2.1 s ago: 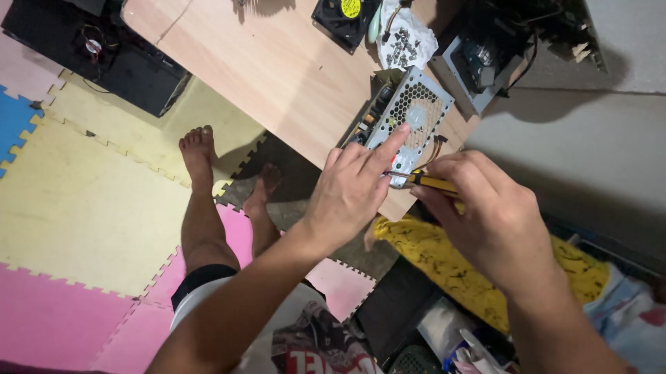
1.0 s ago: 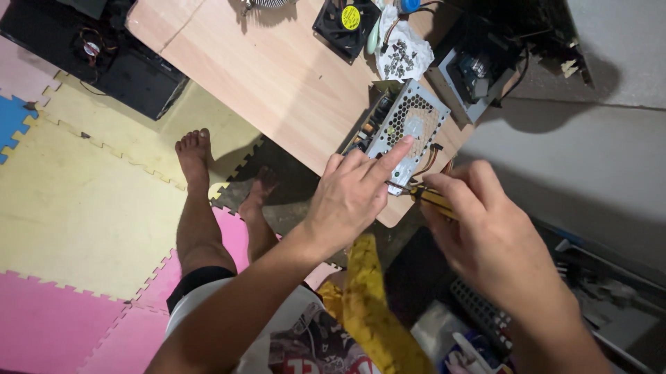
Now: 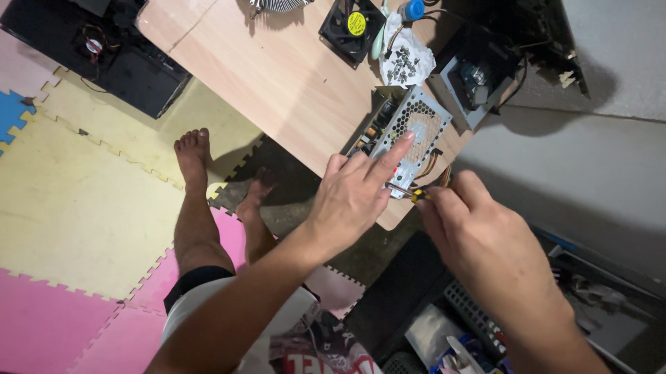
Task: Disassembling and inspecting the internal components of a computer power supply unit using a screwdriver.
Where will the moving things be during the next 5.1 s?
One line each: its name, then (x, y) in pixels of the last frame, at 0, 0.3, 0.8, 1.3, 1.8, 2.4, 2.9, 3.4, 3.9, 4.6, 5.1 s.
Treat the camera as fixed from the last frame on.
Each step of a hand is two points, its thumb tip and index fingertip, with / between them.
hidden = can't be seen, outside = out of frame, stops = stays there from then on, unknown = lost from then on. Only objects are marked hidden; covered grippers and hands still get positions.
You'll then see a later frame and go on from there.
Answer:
open metal power supply unit: (405, 137) (403, 137) (400, 138) (400, 138) (402, 141) (394, 139) (401, 143) (398, 143) (405, 144) (424, 145) (399, 124)
yellow and black screwdriver: (418, 194) (417, 194) (423, 195) (421, 196) (422, 203) (414, 205) (432, 219) (441, 214) (449, 210) (418, 129) (432, 144)
left hand: (388, 188)/(407, 133) (388, 193)/(407, 130) (369, 190)/(416, 149) (371, 188)/(425, 145) (373, 185)/(422, 145) (373, 198)/(409, 142) (383, 190)/(410, 143) (377, 187)/(407, 141) (378, 191)/(408, 153) (391, 196)/(390, 189) (365, 161)/(362, 154)
right hand: (424, 212)/(439, 206) (423, 214)/(428, 194) (431, 212)/(429, 189) (427, 213)/(439, 197) (421, 218)/(433, 205) (427, 231)/(433, 212) (439, 252)/(438, 230) (428, 243)/(429, 223) (477, 227)/(481, 219) (419, 141)/(432, 133) (402, 179)/(404, 170)

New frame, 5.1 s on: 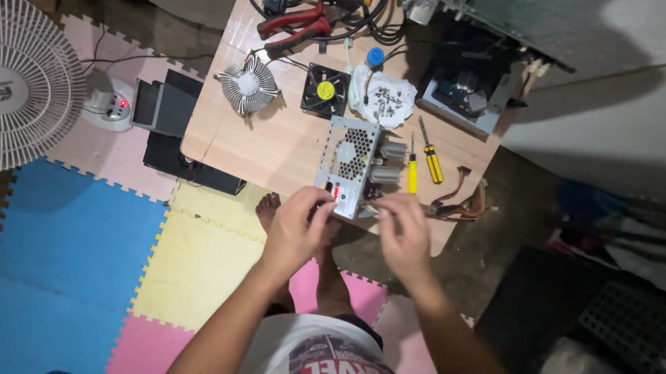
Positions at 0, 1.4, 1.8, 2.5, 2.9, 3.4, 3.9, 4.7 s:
open metal power supply unit: (356, 168) (362, 183) (363, 182) (361, 180) (350, 178) (345, 180) stops
left hand: (331, 206)/(328, 201) (313, 215)/(314, 213) (317, 211)/(318, 209) (313, 217)/(313, 213) (309, 216)/(313, 209) (310, 211)/(309, 211) stops
right hand: (383, 211)/(380, 203) (348, 234)/(333, 217) (350, 230)/(334, 215) (347, 231)/(328, 216) (342, 235)/(338, 218) (343, 236)/(338, 221) stops

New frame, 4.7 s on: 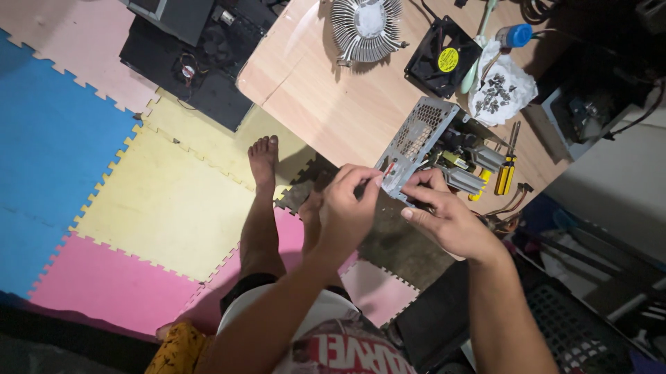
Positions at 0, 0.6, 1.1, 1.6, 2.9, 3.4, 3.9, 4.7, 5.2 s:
left hand: (377, 179)/(377, 175) (378, 181)/(382, 172) (380, 176)/(371, 157) (381, 175)/(362, 149) (379, 175)/(370, 157) (383, 177)/(379, 175) (383, 177)/(377, 176) (386, 176)/(379, 175) (387, 183)/(380, 184)
right hand: (405, 216)/(398, 196) (404, 216)/(397, 195) (403, 215)/(397, 195) (402, 217)/(396, 194) (402, 216)/(395, 192) (401, 212)/(396, 192) (401, 208)/(391, 186) (401, 207)/(394, 190) (406, 195)/(410, 176)

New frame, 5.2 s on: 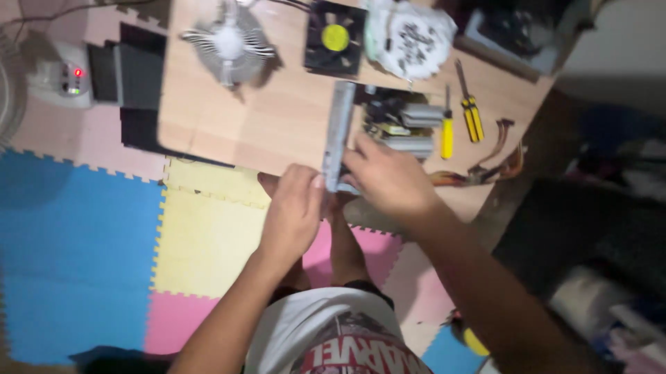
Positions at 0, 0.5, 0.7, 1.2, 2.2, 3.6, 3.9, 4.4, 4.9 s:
open metal power supply unit: (373, 130) (370, 130) (376, 130) (368, 129) (344, 126) (374, 131) (374, 132) (369, 137) (399, 149)
left hand: (319, 180)/(318, 181) (335, 191)/(324, 169) (335, 187)/(325, 166) (329, 184)/(313, 165) (324, 188)/(308, 174) (319, 163)/(316, 168) (321, 166)/(317, 169) (329, 177)/(325, 163) (376, 198)/(366, 172)
right hand: (350, 181)/(347, 161) (346, 165)/(345, 157) (346, 167)/(346, 156) (336, 175)/(335, 156) (334, 175)/(332, 150) (335, 171)/(337, 154) (340, 174)/(343, 156) (359, 187)/(354, 164) (401, 183)/(410, 155)

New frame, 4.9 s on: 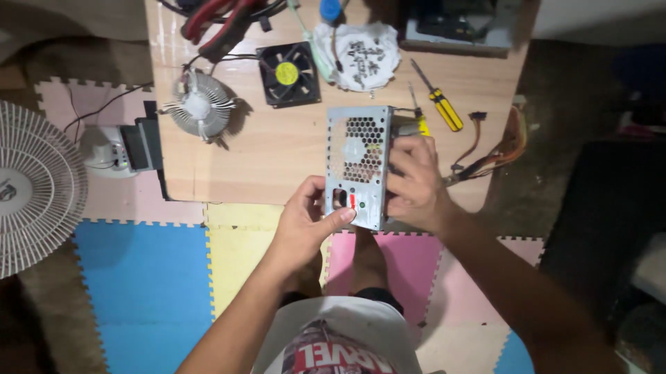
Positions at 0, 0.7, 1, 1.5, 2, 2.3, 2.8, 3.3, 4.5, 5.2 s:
open metal power supply unit: (362, 164) (378, 164) (385, 164) (382, 163) (383, 164) (384, 166) (383, 168) (379, 171) (395, 153) (394, 153)
yellow and black screwdriver: (440, 100) (440, 100) (440, 100) (440, 100) (440, 100) (440, 100) (440, 100) (425, 120) (410, 258) (399, 248)
left hand: (351, 214)/(341, 191) (376, 210)/(360, 194) (377, 213)/(365, 199) (376, 211)/(366, 196) (379, 212)/(383, 193) (382, 214)/(385, 197) (380, 213)/(382, 193) (375, 217)/(368, 194) (391, 199)/(393, 181) (396, 198)/(399, 180)
right hand: (368, 196)/(367, 168) (405, 213)/(400, 191) (412, 206)/(405, 188) (405, 208)/(401, 187) (410, 208)/(405, 187) (410, 209)/(405, 188) (407, 211)/(404, 186) (428, 135)/(433, 115) (428, 267)/(424, 246) (409, 260)/(393, 237)

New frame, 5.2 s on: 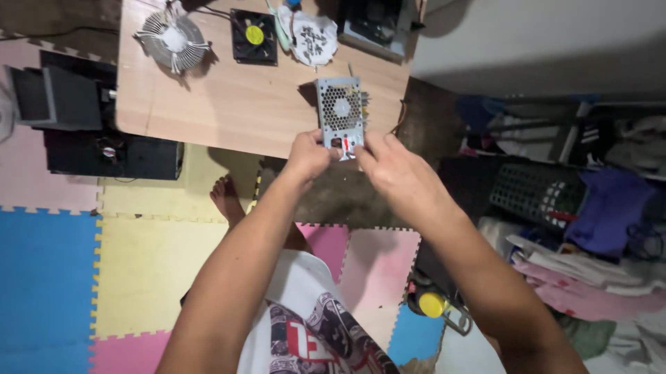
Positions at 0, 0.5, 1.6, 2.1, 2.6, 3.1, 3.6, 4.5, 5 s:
yellow and black screwdriver: (367, 160) (360, 155) (351, 154) (350, 150) (350, 146) (348, 147) (346, 133) (358, 134) (346, 136)
left hand: (342, 154)/(344, 140) (343, 153)/(345, 142) (344, 155)/(345, 143) (342, 156)/(345, 144) (342, 154)/(345, 140) (338, 143)/(337, 124) (337, 133)/(336, 123) (333, 134)/(327, 128) (334, 136)/(323, 127)
right hand: (374, 171)/(362, 153) (367, 165)/(372, 153) (360, 161)/(361, 144) (359, 157)/(358, 134) (362, 144)/(368, 132) (363, 149)/(354, 128) (359, 135)/(344, 118) (368, 132)/(375, 123) (362, 141)/(360, 133)

